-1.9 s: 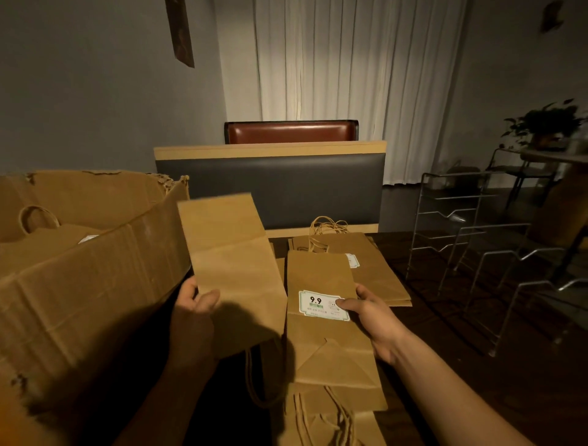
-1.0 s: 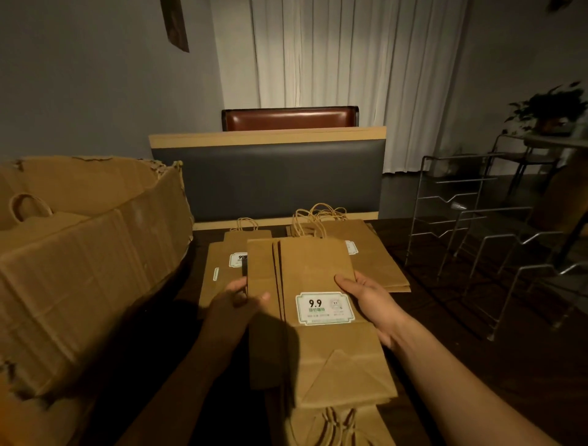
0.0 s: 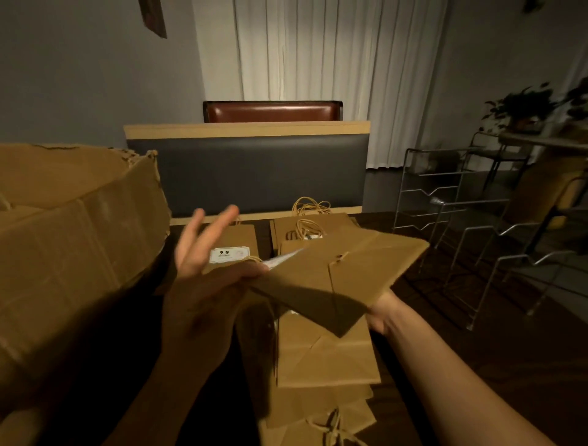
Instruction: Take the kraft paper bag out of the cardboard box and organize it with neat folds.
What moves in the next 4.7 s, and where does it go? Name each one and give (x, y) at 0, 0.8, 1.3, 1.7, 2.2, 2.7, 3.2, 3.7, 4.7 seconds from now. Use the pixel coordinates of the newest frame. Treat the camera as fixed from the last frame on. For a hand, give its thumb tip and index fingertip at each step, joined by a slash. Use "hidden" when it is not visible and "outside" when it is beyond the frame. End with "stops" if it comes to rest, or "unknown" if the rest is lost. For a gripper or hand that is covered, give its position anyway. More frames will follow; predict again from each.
bunch of narrow kraft paper bags: (323, 336) (321, 307) (329, 289) (323, 302) (333, 293) (314, 306) (296, 283) (276, 260) (271, 252)
left hand: (263, 278)/(272, 265) (265, 306)/(262, 259) (209, 276)/(211, 269) unknown
right hand: (332, 274)/(335, 279) (326, 285)/(324, 271) (339, 274)/(332, 272) (341, 283)/(330, 284) (341, 276)/(330, 275) (324, 287)/(313, 273) (311, 266)/(314, 234) (297, 282)/(301, 252) (296, 302)/(296, 255)

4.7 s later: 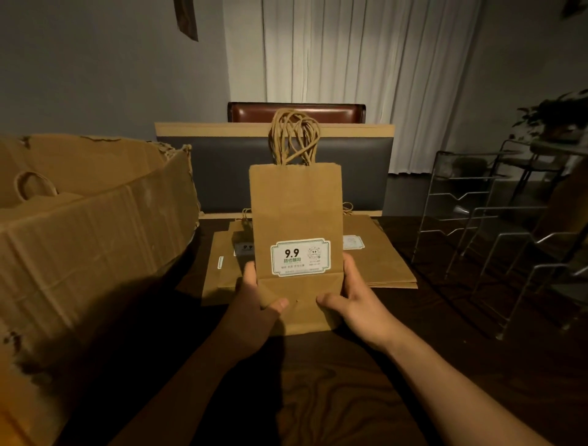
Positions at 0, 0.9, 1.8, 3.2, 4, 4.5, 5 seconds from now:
bunch of narrow kraft paper bags: (298, 246) (252, 257) (252, 244) (252, 248) (247, 255) stops
stack of wide kraft paper bags: (363, 250) (363, 250) (363, 250) (363, 250) (349, 239) (369, 206) (351, 230)
left hand: (286, 302)/(272, 258) (247, 265)/(248, 250) (251, 284)/(231, 256) (233, 268)/(235, 246) (318, 253)/(319, 250) (325, 257)/(318, 232) (325, 265)/(300, 226)
right hand: (320, 296)/(322, 250) (274, 280)/(278, 254) (269, 283)/(277, 255) (266, 260)/(276, 243) (370, 267)/(379, 261) (388, 233)/(401, 226) (379, 255)/(402, 227)

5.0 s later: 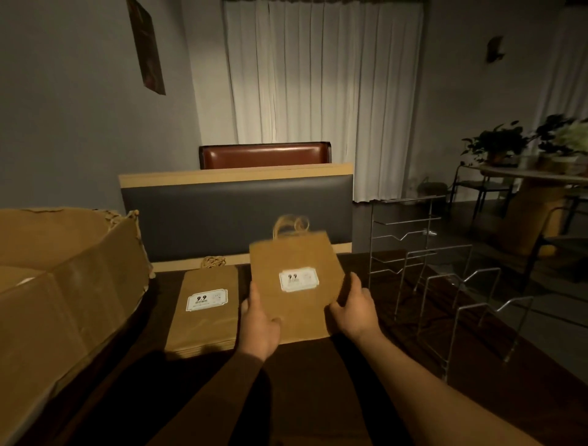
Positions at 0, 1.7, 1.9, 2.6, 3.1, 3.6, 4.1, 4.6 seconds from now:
stack of wide kraft paper bags: (297, 285) (143, 335) stops

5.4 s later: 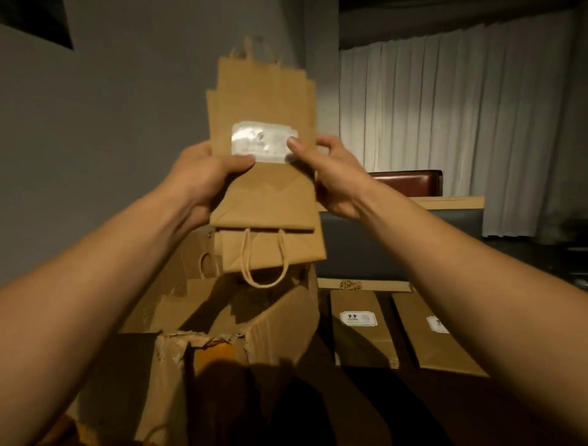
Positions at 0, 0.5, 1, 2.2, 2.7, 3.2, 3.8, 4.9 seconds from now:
bunch of narrow kraft paper bags: (265, 161) (444, 348) (437, 376) (416, 387) (439, 392) (449, 392) (452, 391) (413, 307)
left hand: (255, 163)/(256, 146) (401, 334)/(406, 329) (398, 362)/(389, 368) (388, 362)/(382, 350) (410, 373)/(395, 352) (392, 355)/(388, 349) (387, 347)/(391, 339) (401, 346)/(370, 303)
right hand: (289, 147)/(303, 144) (467, 328)/(458, 320) (514, 355)/(502, 343) (519, 352)/(512, 335) (474, 364)/(466, 360) (503, 355)/(487, 343) (500, 359)/(483, 351) (425, 331)/(432, 297)

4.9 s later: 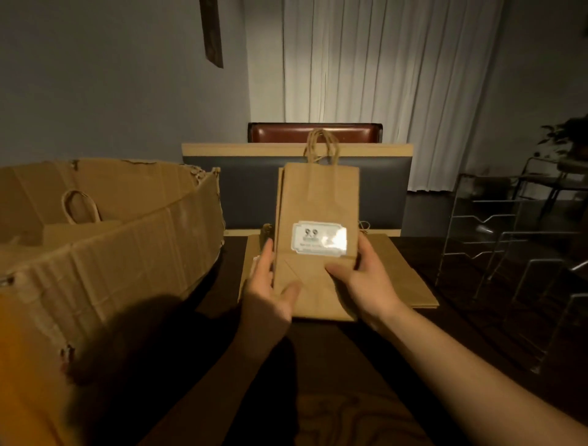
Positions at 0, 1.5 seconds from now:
bunch of narrow kraft paper bags: (318, 241) (268, 234)
left hand: (302, 284)/(273, 240) (263, 273)/(243, 250)
right hand: (328, 265)/(338, 229) (276, 266)/(294, 249)

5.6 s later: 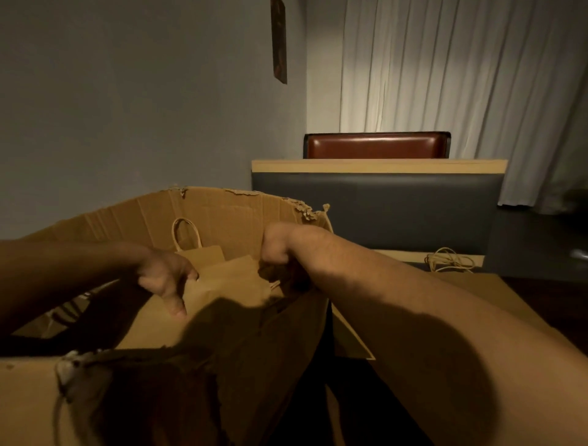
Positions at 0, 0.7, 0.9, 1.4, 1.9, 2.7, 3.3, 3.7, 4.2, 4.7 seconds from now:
bunch of narrow kraft paper bags: (211, 299) (193, 76) (388, 167) (463, 390) (459, 415) (443, 413) (446, 412) (459, 416) (446, 420) (468, 439)
left hand: (176, 325)/(197, 306) (172, 66)/(184, 44) (354, 153)/(355, 141) (418, 373)/(401, 363) (409, 367)/(407, 377) (402, 365)/(400, 371) (413, 372)/(409, 389) (414, 372)/(414, 389) (401, 368)/(405, 376) (400, 368)/(418, 396)
right hand: (273, 261)/(269, 264) (257, 112)/(285, 100) (428, 153)/(421, 132) (531, 369)/(514, 364) (507, 380)/(498, 381) (586, 366)/(563, 344) (513, 366)/(510, 339) (538, 354)/(523, 375) outside/(583, 355) (487, 389)/(483, 398)

